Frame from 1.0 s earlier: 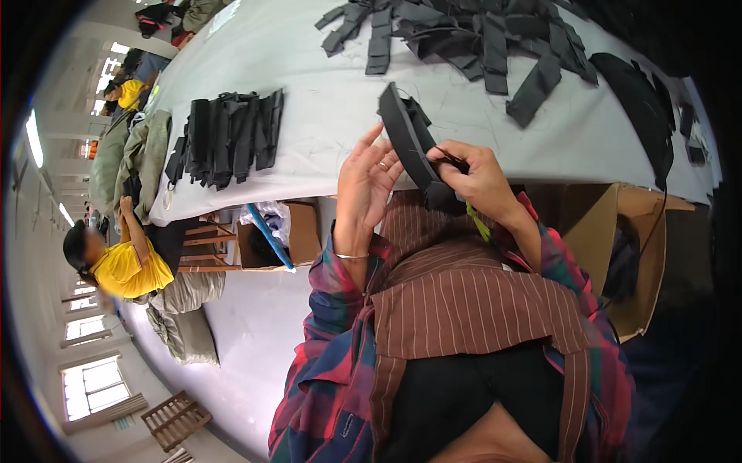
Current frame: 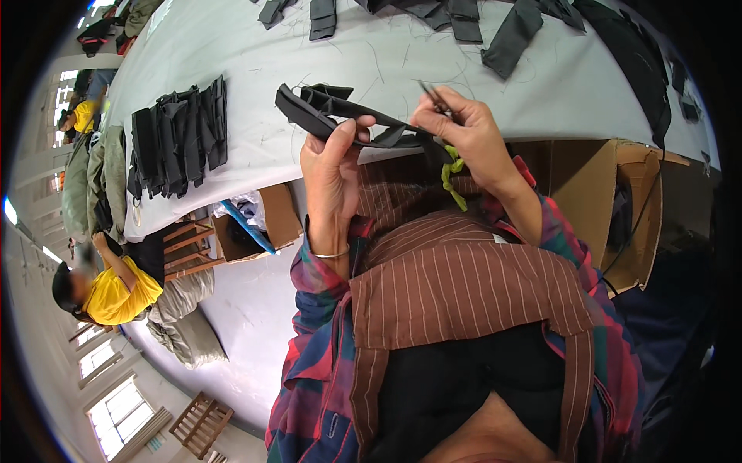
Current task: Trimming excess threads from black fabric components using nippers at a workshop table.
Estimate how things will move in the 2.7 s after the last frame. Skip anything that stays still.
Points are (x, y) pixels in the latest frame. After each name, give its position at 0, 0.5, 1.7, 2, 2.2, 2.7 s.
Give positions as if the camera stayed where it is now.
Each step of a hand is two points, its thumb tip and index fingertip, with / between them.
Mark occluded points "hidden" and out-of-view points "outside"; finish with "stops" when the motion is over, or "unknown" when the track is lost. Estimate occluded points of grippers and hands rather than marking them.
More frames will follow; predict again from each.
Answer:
black fabric strap piece: (336, 117) (336, 115) (349, 120) (352, 123) (360, 124) (334, 115)
thread nippers with green cord: (441, 103) (444, 127) (428, 129) (398, 130) (395, 124) (427, 122)
left hand: (346, 123)/(349, 117) (356, 127)/(335, 103) (386, 138)/(354, 106) (394, 143)/(359, 107) (396, 148)/(365, 114) (336, 127)/(325, 109)
right hand: (418, 115)/(415, 119) (429, 129)/(426, 122) (423, 131)/(424, 124) (409, 134)/(405, 125) (409, 131)/(399, 121) (420, 128)/(412, 118)

